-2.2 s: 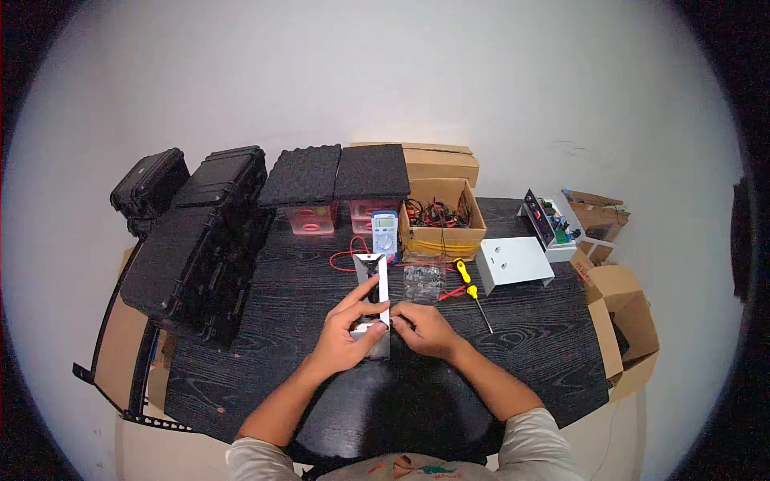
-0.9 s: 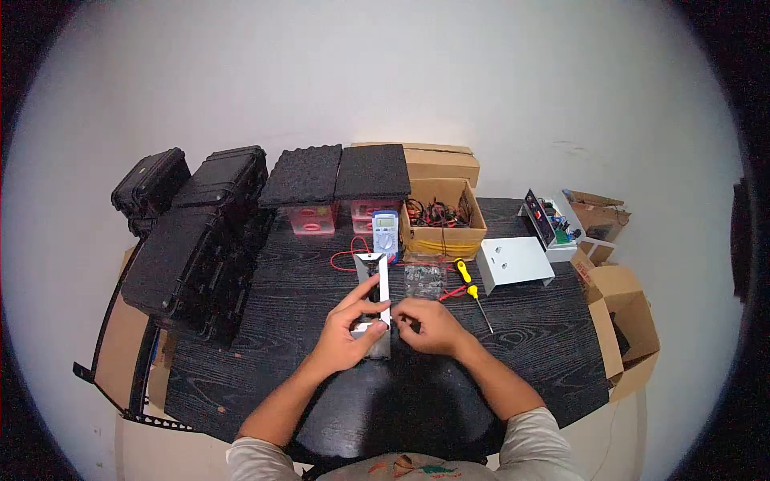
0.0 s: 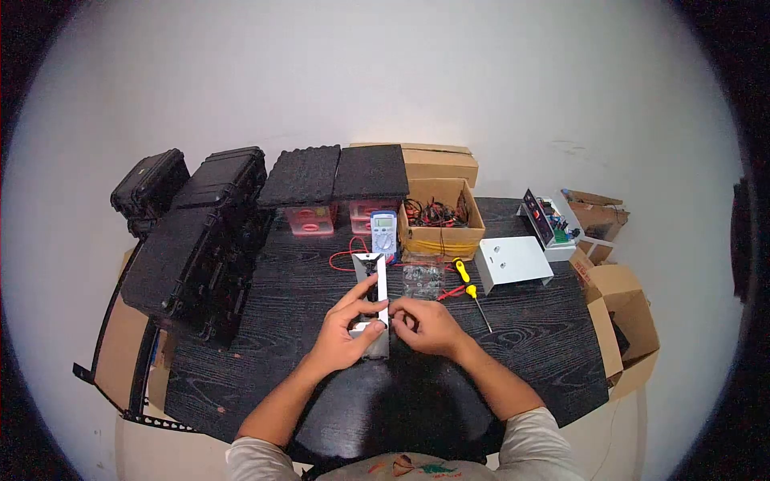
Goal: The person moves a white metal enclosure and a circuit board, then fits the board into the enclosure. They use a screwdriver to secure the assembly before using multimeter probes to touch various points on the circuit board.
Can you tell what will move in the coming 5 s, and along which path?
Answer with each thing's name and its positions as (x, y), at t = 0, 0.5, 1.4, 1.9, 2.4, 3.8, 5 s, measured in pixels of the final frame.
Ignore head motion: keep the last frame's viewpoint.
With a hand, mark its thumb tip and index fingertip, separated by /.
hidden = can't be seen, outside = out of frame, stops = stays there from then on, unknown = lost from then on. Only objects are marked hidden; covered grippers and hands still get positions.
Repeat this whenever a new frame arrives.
white metal enclosure with circuit board: (373, 307) (373, 307) (374, 306) (394, 302) (414, 307) (386, 335) (381, 334)
left hand: (382, 325)/(384, 306) (382, 325)/(385, 306) (381, 332)/(387, 304) (395, 350)/(404, 299) (395, 361)/(383, 289) (372, 371)/(382, 304) (406, 364)/(407, 329)
right hand: (396, 324)/(395, 314) (394, 322)/(394, 312) (395, 321)/(396, 312) (424, 281)/(419, 263) (433, 278)/(425, 265) (416, 319)/(424, 309) (438, 271)/(442, 271)

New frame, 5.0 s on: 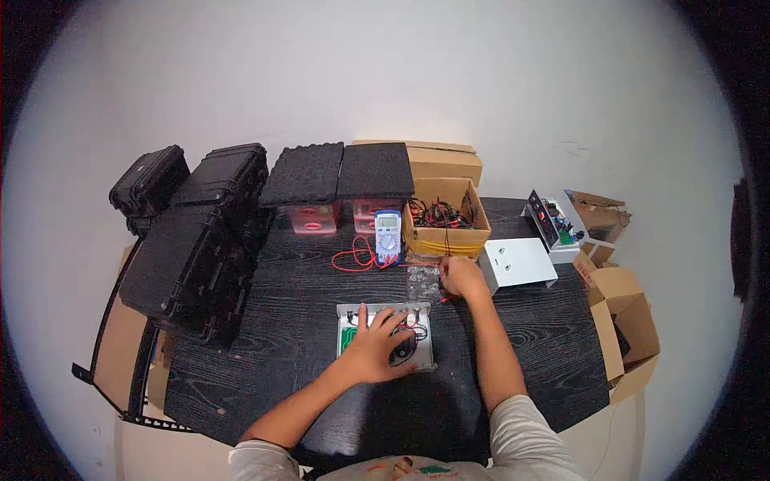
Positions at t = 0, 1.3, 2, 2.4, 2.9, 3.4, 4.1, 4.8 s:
left hand: (410, 367)/(412, 332) (410, 366)/(410, 335) (409, 363)/(409, 334) (405, 344)/(400, 323) (398, 338)/(396, 334) stops
right hand: (443, 272)/(446, 272) (438, 262)/(444, 259) (413, 279)/(418, 274) (417, 319)/(416, 315) (439, 290)/(445, 278) (439, 278)/(443, 278) (423, 275)/(423, 274) (422, 270)/(424, 270)

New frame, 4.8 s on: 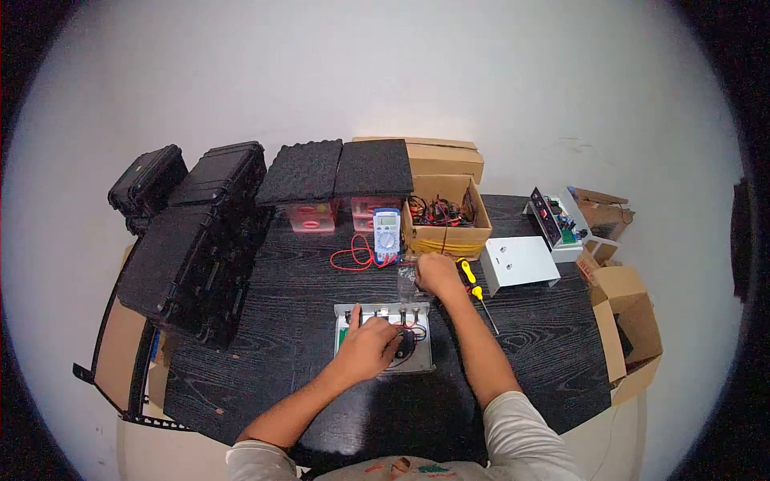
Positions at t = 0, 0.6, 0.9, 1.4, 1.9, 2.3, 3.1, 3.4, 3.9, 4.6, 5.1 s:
left hand: (398, 342)/(395, 336) (396, 342)/(397, 333) (396, 342)/(396, 335) (398, 343)/(394, 338) (400, 344)/(399, 337) (400, 348)/(399, 337) (401, 348)/(398, 337) (396, 346)/(403, 335) (404, 336)/(409, 326) (394, 330)/(392, 323) (397, 331)/(396, 323)
right hand: (422, 269)/(424, 269) (415, 272)/(417, 271) (416, 272)/(420, 273) (417, 293)/(418, 289) (410, 336)/(407, 332) (410, 336)/(406, 334) (409, 340)/(406, 338) (410, 334)/(408, 332) (418, 324)/(407, 326) (417, 330)/(417, 326) (417, 331)/(416, 326)

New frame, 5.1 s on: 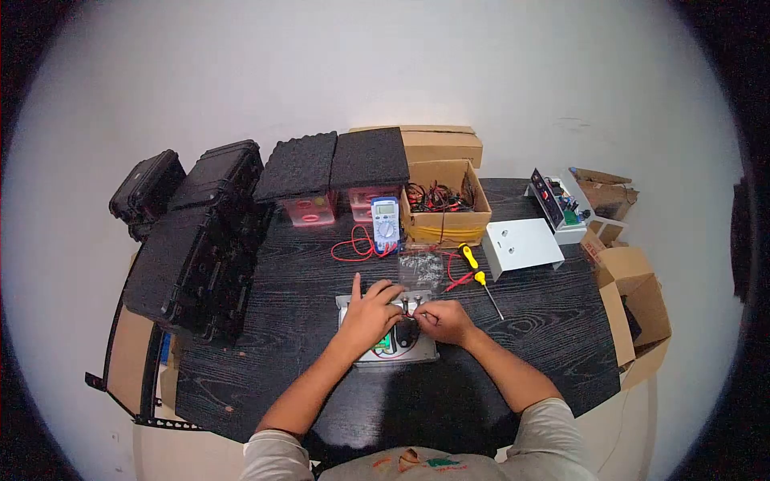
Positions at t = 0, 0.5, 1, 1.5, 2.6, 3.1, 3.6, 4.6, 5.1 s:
white metal enclosure with circuit board: (387, 328) (387, 329) (387, 329) (387, 328) (387, 329) (387, 328) (387, 328) (390, 327) (408, 302)
left hand: (399, 320)/(398, 312) (399, 317)/(398, 310) (400, 318)/(398, 311) (398, 322)/(400, 313) (401, 370)/(402, 316) (399, 373)/(401, 314) (392, 366)/(403, 315) (388, 362)/(404, 313) (404, 356)/(405, 290)
right hand: (420, 319)/(418, 314) (419, 320)/(418, 315) (419, 320)/(418, 315) (417, 320)/(417, 314) (412, 342)/(415, 319) (413, 342)/(414, 318) (417, 324)/(418, 313) (442, 304)/(437, 296) (405, 368)/(399, 321)

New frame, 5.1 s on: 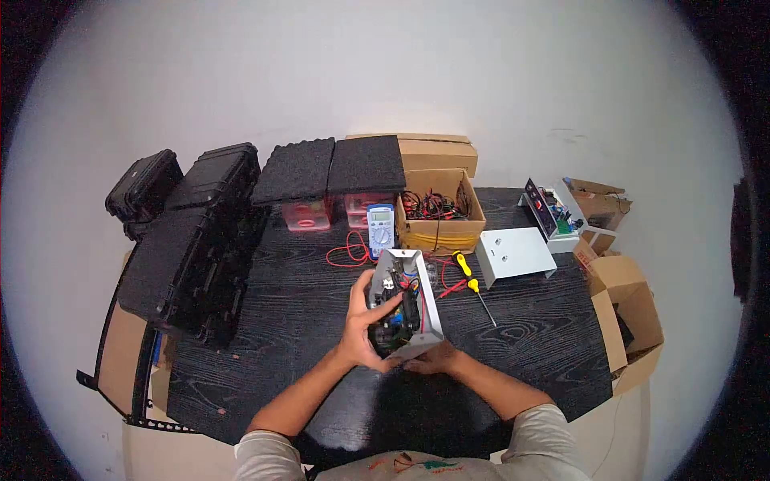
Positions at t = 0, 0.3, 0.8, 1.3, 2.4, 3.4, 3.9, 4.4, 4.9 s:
white metal enclosure with circuit board: (403, 308) (401, 310) (397, 313) (388, 313) stops
left hand: (399, 360)/(400, 295) (397, 366)/(401, 301) (395, 367)/(396, 303) (388, 366)/(374, 294) (393, 351)/(411, 303) (387, 347)/(410, 304) stops
right hand: (399, 373)/(393, 326) (397, 369)/(404, 301) (402, 371)/(399, 305) (398, 366)/(398, 310) (399, 364)/(400, 312) (421, 264)/(423, 266) (418, 269)/(422, 265) (405, 300)/(405, 295) (404, 300)/(403, 296)

